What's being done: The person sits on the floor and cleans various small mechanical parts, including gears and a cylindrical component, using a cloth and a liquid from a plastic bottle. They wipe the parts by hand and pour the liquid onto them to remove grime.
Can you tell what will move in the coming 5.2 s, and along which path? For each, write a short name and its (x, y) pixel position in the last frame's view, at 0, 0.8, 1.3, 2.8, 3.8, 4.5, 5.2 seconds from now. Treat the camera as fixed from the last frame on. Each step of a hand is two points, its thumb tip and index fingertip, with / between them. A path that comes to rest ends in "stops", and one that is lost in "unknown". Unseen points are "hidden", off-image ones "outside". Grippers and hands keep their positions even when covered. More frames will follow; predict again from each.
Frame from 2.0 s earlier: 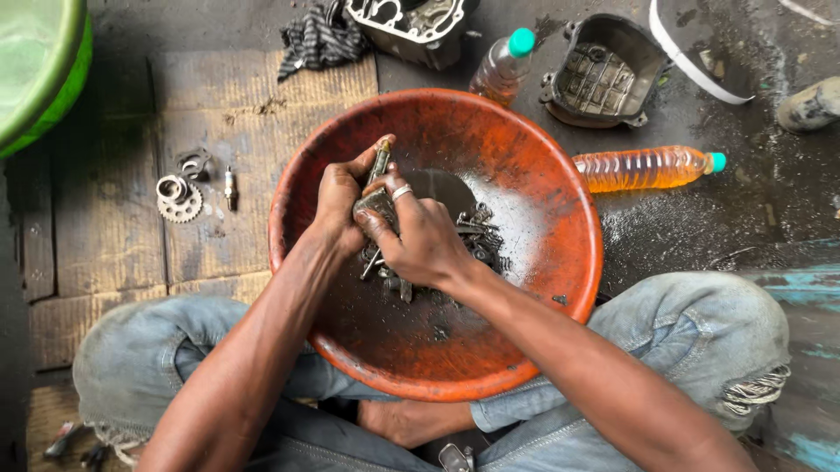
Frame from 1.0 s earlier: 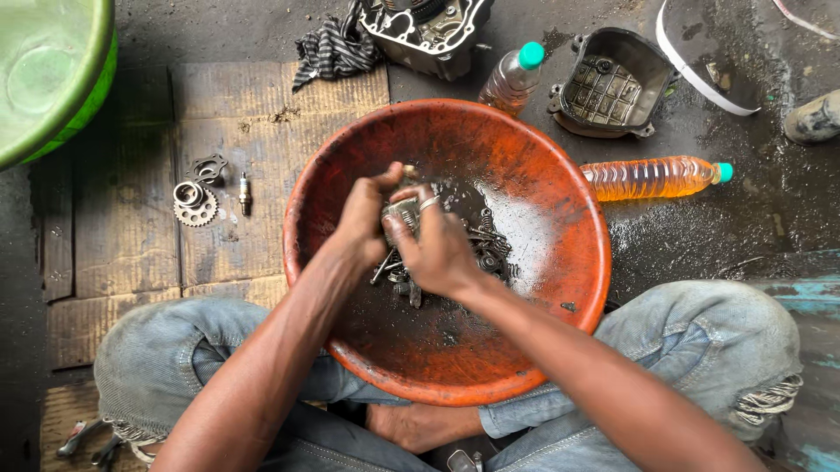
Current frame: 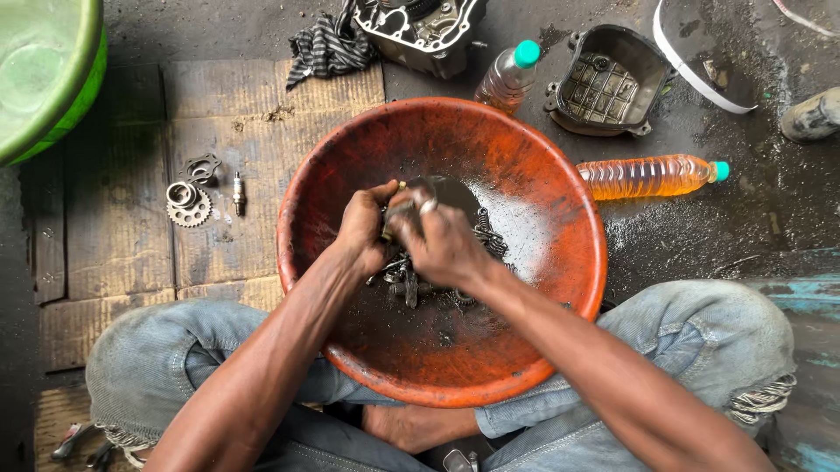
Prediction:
yellowish cylindrical component: (392, 214) (401, 215) (410, 207) (406, 197) (403, 205) (392, 200) (391, 198)
small grey square scrubber: (404, 212) (423, 176) (458, 177) (491, 216) stops
partly filled plastic bottle with teal cap: (508, 79) (508, 79) (508, 79) (565, 120) (579, 116) (579, 118) (570, 130)
left hand: (397, 177)/(409, 182) (397, 189)/(413, 191) (404, 175)/(420, 184) (404, 164)/(419, 201) (395, 166)/(415, 199) (388, 162)/(405, 185) (382, 157)/(402, 179)
right hand: (401, 216)/(397, 201) (409, 186)/(409, 182) (453, 182)/(456, 174) (524, 152)/(535, 121) (530, 141)/(537, 120) (524, 150)/(535, 125) (515, 159)/(530, 129)

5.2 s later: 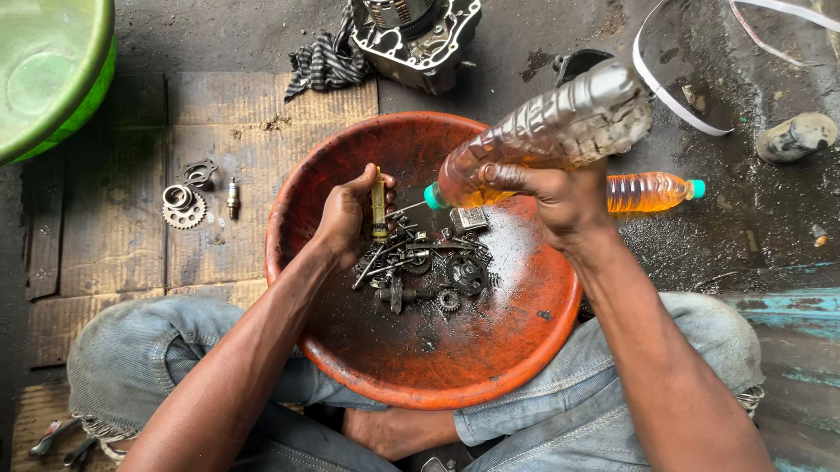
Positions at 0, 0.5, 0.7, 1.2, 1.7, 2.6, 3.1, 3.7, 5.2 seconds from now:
partly filled plastic bottle with teal cap: (542, 139) (540, 140) (543, 138) (538, 141) (535, 140) (536, 143) (529, 141) (529, 139) (522, 141)
right hand: (492, 167)/(506, 139) (490, 175)/(504, 142) (492, 170)/(505, 145) (488, 175)/(499, 141) (484, 178)/(496, 141) (491, 168)/(503, 139) (481, 177)/(497, 137) (483, 176)/(494, 137) (471, 179)/(484, 143)

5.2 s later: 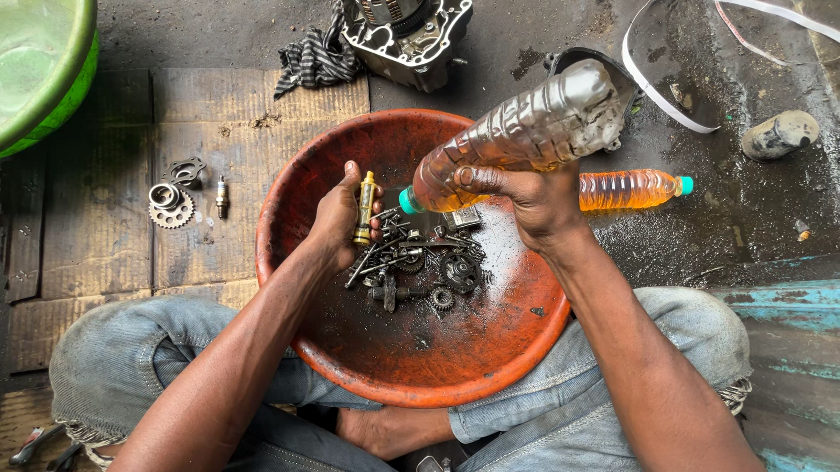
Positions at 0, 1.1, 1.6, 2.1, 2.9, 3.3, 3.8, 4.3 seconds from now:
yellowish cylindrical component: (365, 207) (367, 208) (368, 214) (377, 217) (390, 203) stops
partly filled plastic bottle with teal cap: (516, 139) (514, 142) (514, 144) (520, 141) (521, 141) (534, 131) (522, 136) (533, 135)
left hand: (349, 161)/(376, 195) (352, 161)/(384, 197) (344, 175)/(380, 198) (369, 195)/(378, 193) (404, 213)/(387, 195) (414, 212)/(416, 206) (417, 219)/(400, 208) (395, 197)/(406, 193)
right hand: (465, 177)/(479, 141) (466, 181)/(480, 138) (477, 169)/(486, 134) (467, 176)/(481, 136) (468, 174)/(483, 138) (490, 152)/(492, 131) (469, 168)/(490, 132) (482, 163)/(503, 129)

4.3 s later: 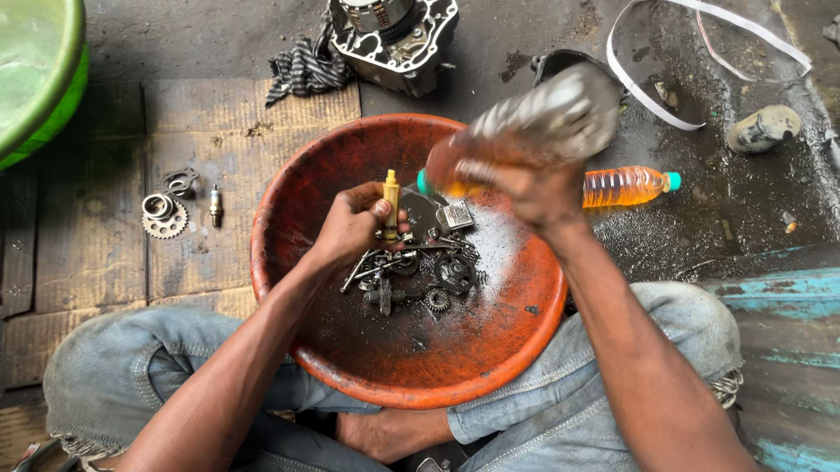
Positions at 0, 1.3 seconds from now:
yellowish cylindrical component: (390, 205) (384, 186)
partly filled plastic bottle with teal cap: (522, 135) (507, 151)
left hand: (389, 199)/(401, 195) (387, 178)/(392, 195)
right hand: (473, 163)/(494, 129) (456, 174)/(470, 142)

